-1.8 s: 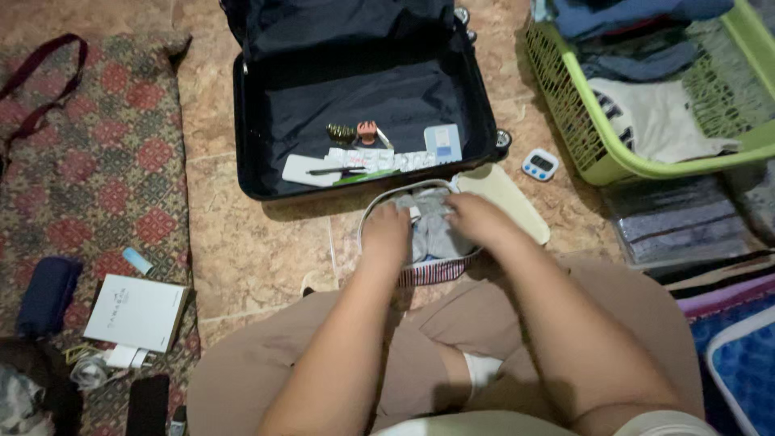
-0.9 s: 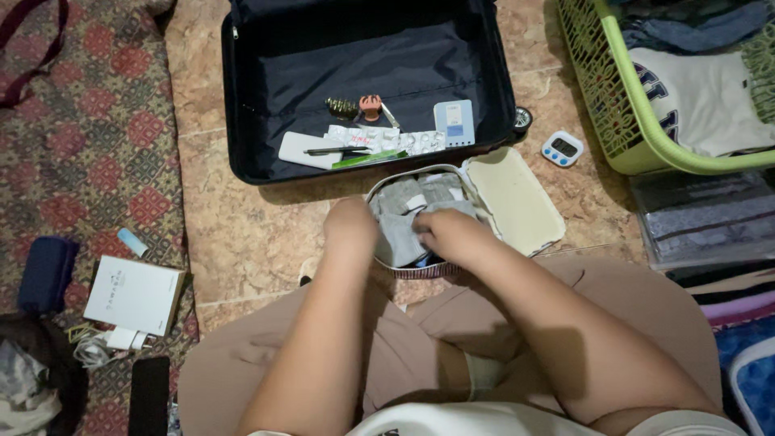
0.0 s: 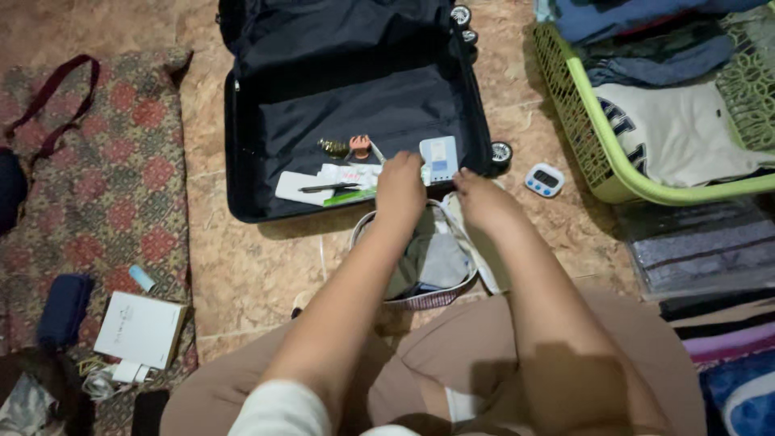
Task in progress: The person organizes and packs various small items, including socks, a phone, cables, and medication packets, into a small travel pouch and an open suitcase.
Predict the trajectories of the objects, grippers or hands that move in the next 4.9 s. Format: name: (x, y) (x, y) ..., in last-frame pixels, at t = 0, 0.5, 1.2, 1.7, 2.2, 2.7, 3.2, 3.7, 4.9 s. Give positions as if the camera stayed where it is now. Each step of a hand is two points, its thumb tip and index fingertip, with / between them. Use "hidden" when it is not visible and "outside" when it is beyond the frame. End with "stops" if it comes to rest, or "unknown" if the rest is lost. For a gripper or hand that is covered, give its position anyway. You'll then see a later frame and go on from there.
striped travel pouch with cream lid: (430, 254) (445, 253) (397, 252) stops
gray socks: (436, 254) (436, 254) (436, 254) (436, 254) (436, 254) (436, 254) (436, 254) (436, 254) (400, 264)
small blue spiral notebook: (440, 157) (441, 160) (403, 231) (397, 288) (389, 294) (404, 263) (411, 235) (405, 230) (414, 226)
left hand: (414, 176)/(419, 165) (447, 179)/(427, 133) (378, 272)/(384, 257) (391, 331)/(353, 283) (387, 334)/(356, 291) (386, 299)/(373, 248) (382, 263)/(379, 241) (391, 266)/(390, 239) (387, 265)/(392, 239)
right hand: (459, 192)/(452, 172) (459, 210)/(452, 180) (426, 188)/(410, 222) (414, 272)/(398, 250) (398, 282)/(382, 261) (418, 259)/(409, 239) (428, 234)/(434, 211) (413, 259)/(425, 230) (420, 272)/(434, 268)

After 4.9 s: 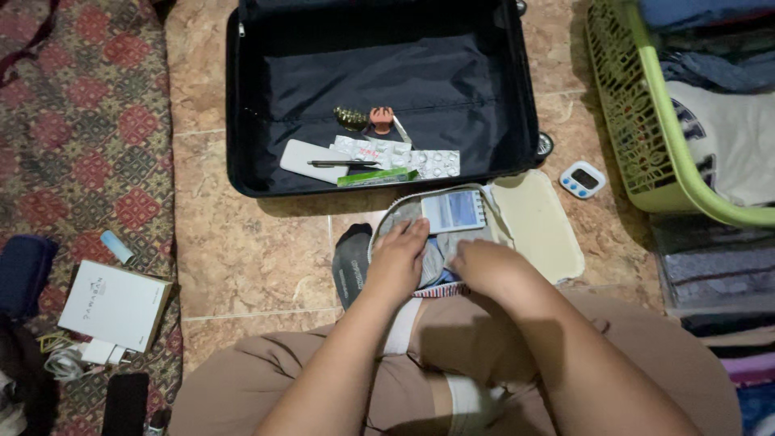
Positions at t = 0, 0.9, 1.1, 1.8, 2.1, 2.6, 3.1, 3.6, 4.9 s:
striped travel pouch with cream lid: (436, 240) (436, 240) (436, 240) (436, 240) (436, 240) (436, 240) (436, 240) (436, 240) (457, 206)
slim green box: (378, 177) (378, 177) (378, 177) (378, 177) (390, 175) (358, 120) (435, 260) (477, 378) (424, 315)
left hand: (419, 250)/(427, 223) (424, 248)/(422, 217) (404, 233)/(407, 210) (348, 173)/(347, 168) (364, 189)/(360, 172) (347, 148)/(332, 129) (424, 291)/(422, 279) (465, 351)/(453, 300) (397, 285)/(386, 255)
right hand: (452, 260)/(464, 256) (446, 242)/(440, 217) (473, 197)/(471, 168) (480, 194)/(480, 163) (477, 196)/(478, 162) (478, 197)/(481, 162) (485, 212)/(463, 199) (482, 298)/(470, 275) (545, 214)/(552, 211)

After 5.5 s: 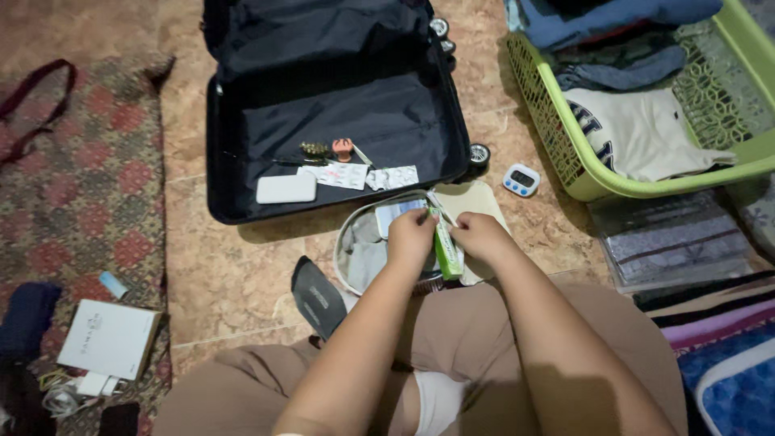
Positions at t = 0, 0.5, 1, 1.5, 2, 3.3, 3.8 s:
slim green box: (446, 246) (440, 232) (443, 231) (446, 228) (441, 238) (409, 236) (409, 236)
left hand: (436, 215)/(426, 209) (432, 213)/(425, 210) (432, 227)/(424, 219) (418, 235)/(426, 215) (435, 247)/(432, 224) (314, 246)/(315, 235) (295, 236)/(293, 218)
right hand: (449, 229)/(457, 231) (445, 232)/(454, 237) (435, 257)/(454, 242) (440, 252)/(459, 241) (442, 245)/(451, 241) (453, 246)/(470, 248) (373, 241)/(369, 224)

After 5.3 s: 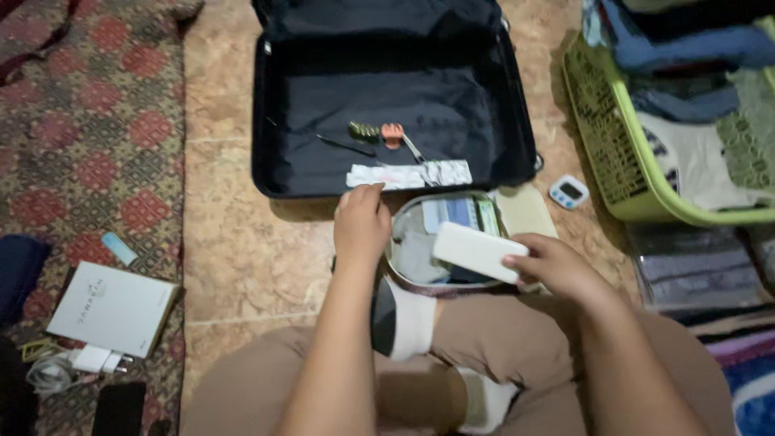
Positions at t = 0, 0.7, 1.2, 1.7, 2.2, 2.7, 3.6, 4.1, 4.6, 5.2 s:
white power bank: (480, 252) (464, 238) (443, 258) (438, 272) (437, 273) (441, 272) (451, 270) (452, 267) (452, 274) (452, 274)
left hand: (383, 205)/(383, 186) (409, 262)/(399, 239) (422, 261)/(422, 239) (419, 269)/(419, 252) (418, 267)/(418, 250) (415, 288)/(422, 245) (430, 289)/(430, 246) (434, 285)/(431, 249) (369, 216)/(369, 180) (368, 226)/(364, 212)
right hand: (507, 259)/(502, 249) (493, 234)/(484, 232) (465, 256)/(460, 239) (469, 256)/(463, 248) (458, 260)/(453, 245) (467, 256)/(459, 249) (482, 257)/(502, 241) (480, 252)/(499, 237) (483, 260)/(509, 240) (361, 177)/(365, 173)

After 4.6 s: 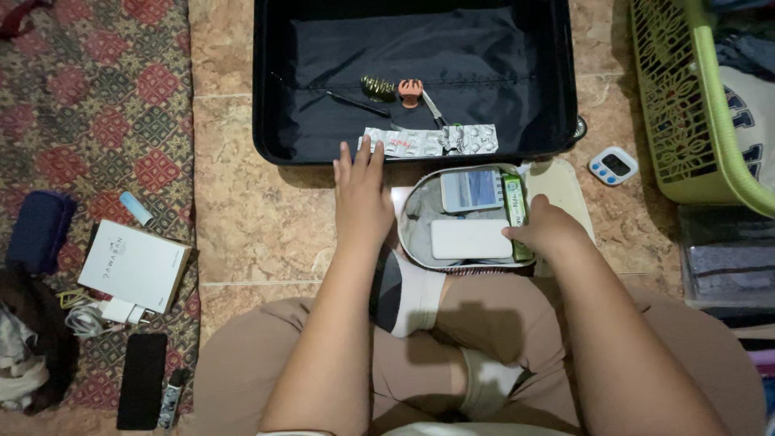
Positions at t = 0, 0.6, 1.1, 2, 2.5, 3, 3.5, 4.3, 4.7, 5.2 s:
black pen: (358, 103) (358, 103) (394, 141) (467, 218) (473, 217) (474, 219) (470, 224) stops
small scissors: (436, 114) (436, 114) (436, 114) (436, 114) (436, 114) (436, 114) (436, 114) (436, 121) (469, 89) (461, 213)
left hand: (379, 185)/(379, 144) (380, 194)/(376, 177) (381, 191)/(378, 178) (434, 227)/(438, 215) (433, 224)/(440, 217) (432, 227)/(444, 222) (380, 192)/(379, 158) (388, 197)/(380, 177) (389, 198)/(381, 174) (408, 204)/(415, 189)
right hand: (506, 235)/(539, 213) (372, 138)/(377, 133) (373, 115)/(370, 106) (490, 225)/(485, 213) (513, 219)/(511, 209) (508, 220)/(505, 216) (487, 202)/(491, 198) (434, 131)/(452, 117) (471, 93)/(482, 81) (470, 221)/(474, 208)

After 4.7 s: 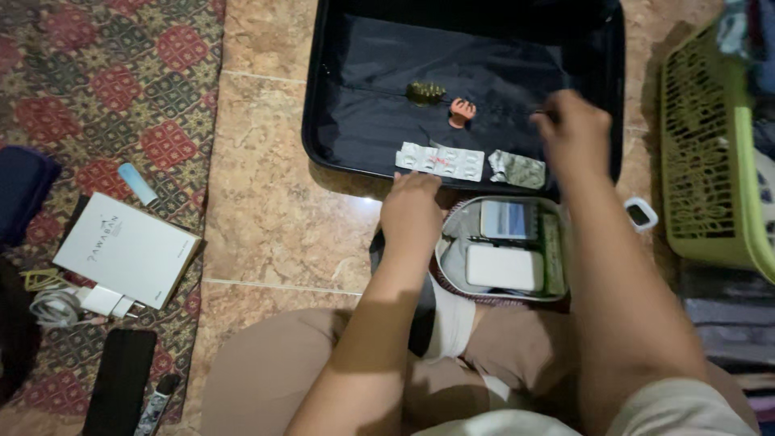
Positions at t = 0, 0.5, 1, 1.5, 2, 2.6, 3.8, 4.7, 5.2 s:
small scissors: (533, 114) (500, 231) (505, 221) (514, 214) stops
long silver and purple blister pack: (440, 161) (440, 161) (440, 161) (440, 161) (440, 161) hidden (516, 271) stops
left hand: (440, 207)/(437, 182) (462, 216)/(472, 202) (456, 209)/(467, 193) (438, 194)/(445, 172) (431, 201)/(441, 193) (432, 199)/(439, 183) (492, 277)/(503, 248) (484, 217)/(495, 186) (453, 209)/(468, 183)
right hand: (535, 119)/(550, 109) (512, 241)/(518, 229) (528, 249)/(534, 215) (528, 235)/(543, 204) (506, 182)/(513, 167) (497, 157)/(497, 153) (541, 281)/(556, 274) (560, 251)/(563, 242) (510, 183)/(514, 157)

